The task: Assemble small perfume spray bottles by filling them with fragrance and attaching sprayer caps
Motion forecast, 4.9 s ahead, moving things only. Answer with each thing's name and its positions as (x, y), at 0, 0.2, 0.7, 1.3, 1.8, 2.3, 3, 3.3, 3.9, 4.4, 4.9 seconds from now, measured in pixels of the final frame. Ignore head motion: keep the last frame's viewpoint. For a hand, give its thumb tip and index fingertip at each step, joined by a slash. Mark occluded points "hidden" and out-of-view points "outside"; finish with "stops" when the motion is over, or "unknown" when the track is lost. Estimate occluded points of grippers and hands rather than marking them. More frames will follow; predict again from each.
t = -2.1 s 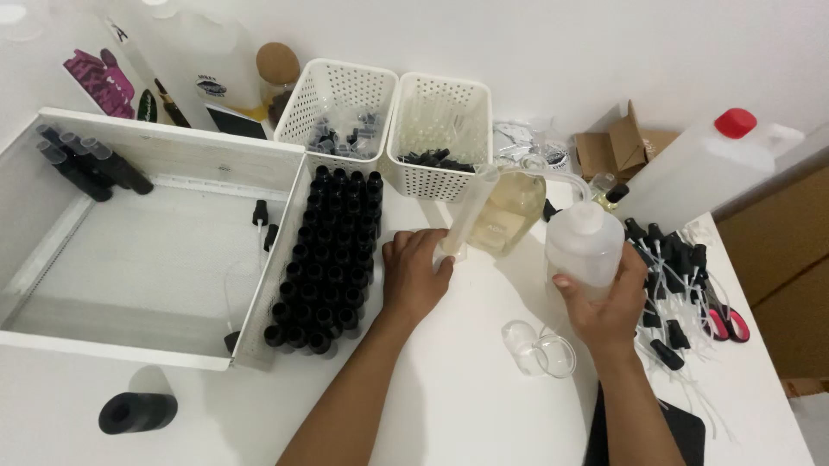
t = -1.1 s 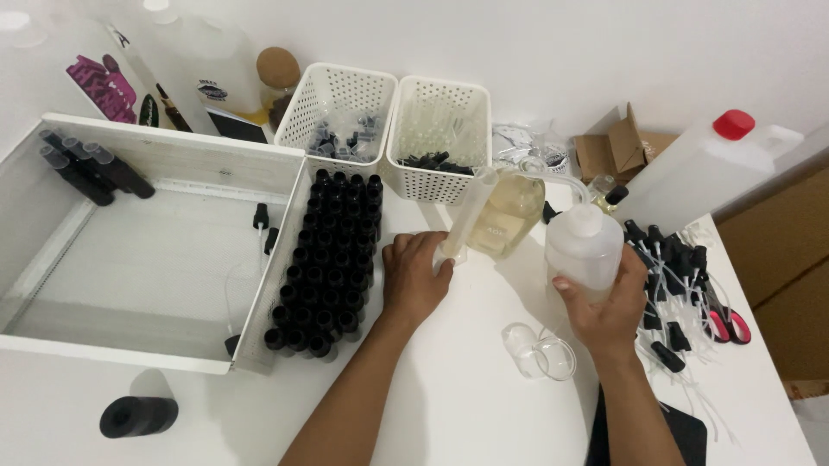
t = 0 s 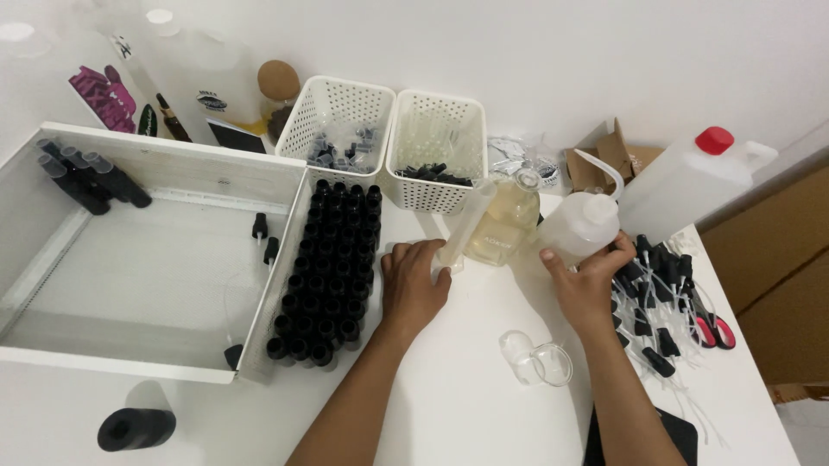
translucent squeeze wash bottle: (578, 230) (567, 228) (532, 226) stops
clear plastic measuring cylinder: (466, 227) (467, 226) (467, 226) (467, 226) (481, 221) (535, 244) (512, 234) (505, 225) (499, 224) stops
small glass beaker: (536, 359) (536, 359) (536, 359) (455, 253) (429, 237) (453, 238) stops
left hand: (443, 270)/(443, 244) (432, 266)/(438, 239) (423, 264)/(437, 236) (471, 279)/(446, 239) (439, 259)/(412, 223) (459, 257)/(437, 223) stops
right hand: (541, 252)/(606, 232) (535, 251)/(596, 223) (548, 411)/(551, 318) (502, 234)/(511, 202) (489, 209)/(496, 195) (538, 226)/(524, 204) (513, 230)/(500, 209) (506, 230)/(502, 207) (501, 231)/(498, 209) stops

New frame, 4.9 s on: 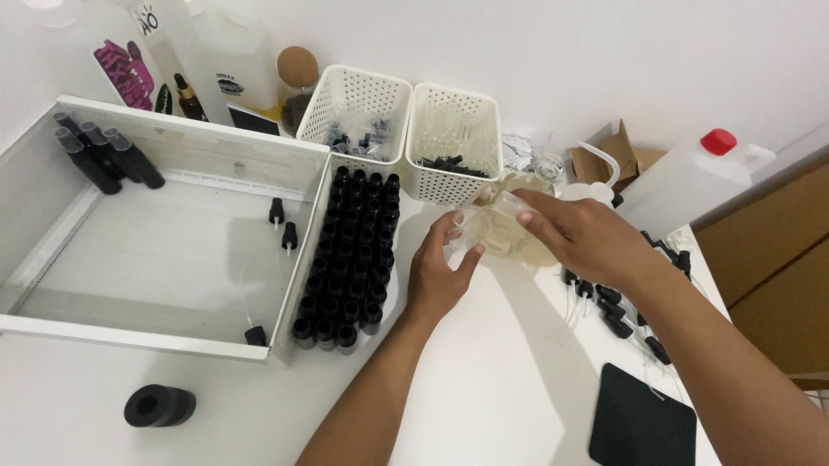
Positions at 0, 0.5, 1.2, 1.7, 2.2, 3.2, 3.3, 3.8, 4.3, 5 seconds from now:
clear plastic measuring cylinder: (522, 211) (522, 208) (522, 207) (519, 207) (519, 206) (519, 206) (519, 206) (517, 204) (516, 204) (493, 221)
right hand: (525, 215)/(515, 196) (526, 215)/(516, 193) (527, 213)/(515, 192) (528, 212)/(516, 194) (527, 212)/(516, 192) (528, 209)/(516, 190) (526, 209)/(515, 191) (526, 209)/(515, 192) (524, 208)/(512, 190) (500, 223)/(501, 212)

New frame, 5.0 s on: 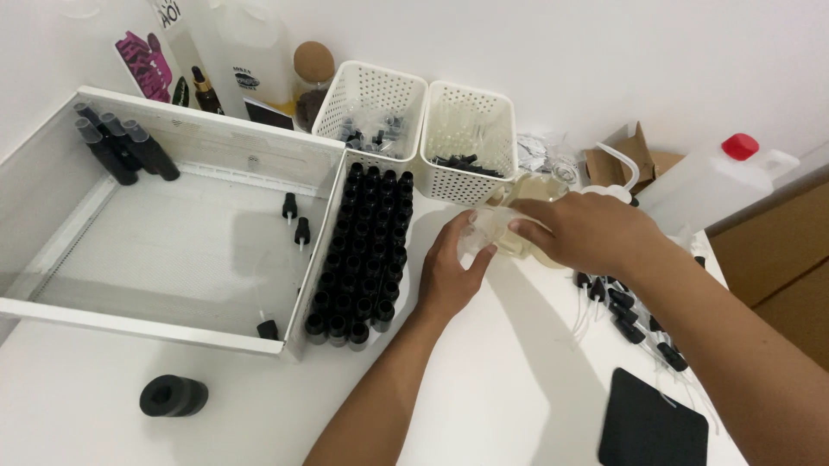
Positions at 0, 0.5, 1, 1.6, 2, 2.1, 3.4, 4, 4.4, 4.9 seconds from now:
clear plastic measuring cylinder: (510, 221) (503, 225) (503, 225) (505, 184) (500, 193) stops
small glass beaker: (478, 232) (476, 235) (474, 235) (471, 233) (475, 234) (474, 234) (571, 235) (566, 240) (567, 232) (558, 225)
small black perfume bottle: (358, 335) (358, 335) (358, 335) (358, 335) (358, 335) (358, 335) (357, 351) (463, 239) (489, 154) (464, 149)
left hand: (491, 248)/(471, 212) (487, 244)/(473, 210) (488, 246)/(471, 211) (486, 250)/(459, 216) (492, 250)/(463, 216) (492, 249)/(462, 213) (369, 362)/(367, 362) (503, 246)/(475, 221) (508, 149)/(511, 125) (474, 149)/(472, 130)
right hand: (516, 223)/(516, 212) (517, 229)/(521, 221) (512, 228)/(519, 220) (496, 184)/(521, 161) (505, 182)/(546, 137) (527, 182)/(573, 142) (562, 247)/(574, 219) (556, 258)/(576, 223) (556, 254)/(574, 214) (547, 243)/(563, 204)

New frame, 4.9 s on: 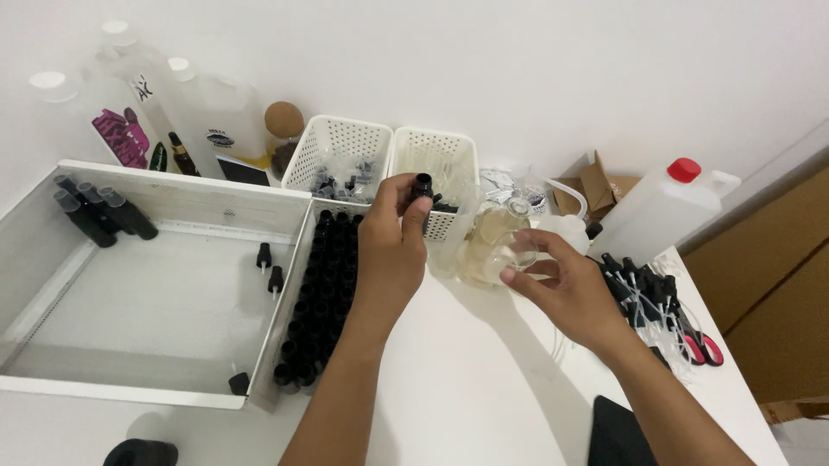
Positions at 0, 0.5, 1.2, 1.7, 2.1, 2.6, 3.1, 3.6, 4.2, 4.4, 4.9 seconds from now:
small glass beaker: (514, 259) (510, 255) (487, 159) (475, 160) (469, 157) (464, 154) (460, 153) (460, 155) (455, 156) stops
small black perfume bottle: (420, 193) (426, 192) (440, 196) (443, 194) (441, 192) stops
left hand: (421, 195)/(420, 178) (425, 206)/(422, 175) (439, 210)/(437, 178) (439, 209)/(438, 175) (435, 207)/(436, 172) (432, 205)/(431, 169) stops
right hand: (504, 278)/(519, 238) (501, 275)/(513, 235) (485, 183)/(496, 128) (480, 181)/(479, 130) (478, 176)/(468, 124) (475, 175)/(462, 122) (476, 173)/(461, 122) (472, 172)/(452, 124) (468, 175)/(449, 128) stops

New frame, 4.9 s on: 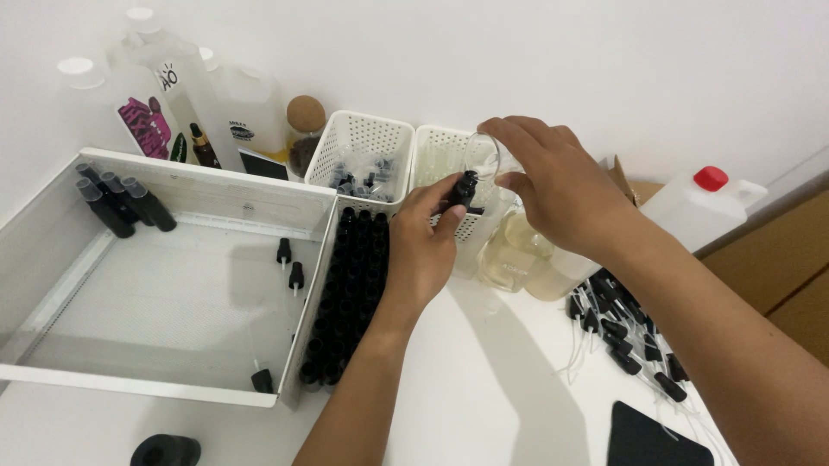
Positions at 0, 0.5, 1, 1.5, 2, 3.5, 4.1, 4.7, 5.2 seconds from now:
small glass beaker: (490, 157) (487, 157) (484, 156) (480, 157) (480, 156) (542, 333) stops
small black perfume bottle: (461, 192) (461, 192) (461, 191) (459, 191) (458, 194) (457, 192) (461, 191) (469, 194) (476, 199)
black sprayer cap with dip tube: (624, 361) (624, 361) (624, 361) (624, 361) (624, 361) (624, 361) (623, 361) (719, 236) (612, 199)
left hand: (458, 207)/(459, 175) (458, 208)/(458, 174) (458, 207)/(458, 173) (458, 207)/(459, 174) (453, 212)/(459, 178) (459, 208)/(450, 176) (461, 210)/(454, 177) (467, 213)/(468, 180) (477, 213)/(478, 182)
right hand: (501, 174)/(482, 127) (503, 174)/(481, 127) (503, 174)/(481, 128) (505, 176)/(475, 133) (533, 174)/(467, 145) (523, 370)/(561, 310) (620, 375)/(625, 358) (711, 250)/(722, 225) (620, 208)/(615, 186)

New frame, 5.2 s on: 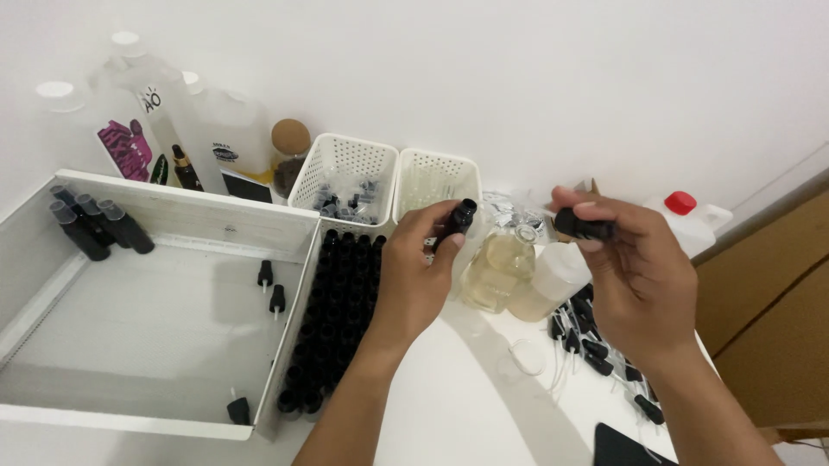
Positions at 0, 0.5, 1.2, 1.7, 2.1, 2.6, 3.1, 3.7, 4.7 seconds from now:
small black perfume bottle: (456, 223) (452, 225) (446, 224) (434, 231) (433, 230) (430, 226) (442, 228) (437, 247) (430, 216)
black sprayer cap with dip tube: (583, 227) (573, 232) (483, 190) (468, 209) (460, 202) (454, 200) (451, 193) (444, 189) (441, 182)
left hand: (457, 237)/(457, 206) (454, 239)/(457, 205) (454, 226)/(458, 196) (450, 234)/(451, 197) (455, 218)/(451, 204) (440, 214)/(446, 204) (433, 210)/(453, 212) (435, 215)/(459, 214) (440, 221)/(425, 195)
right hand: (591, 234)/(585, 213) (582, 234)/(573, 216) (486, 197)/(482, 176) (461, 199)/(470, 218) (453, 184)/(463, 193) (464, 200)/(465, 173) (450, 205)/(433, 187) (440, 198)/(424, 197) (430, 186)/(410, 194)

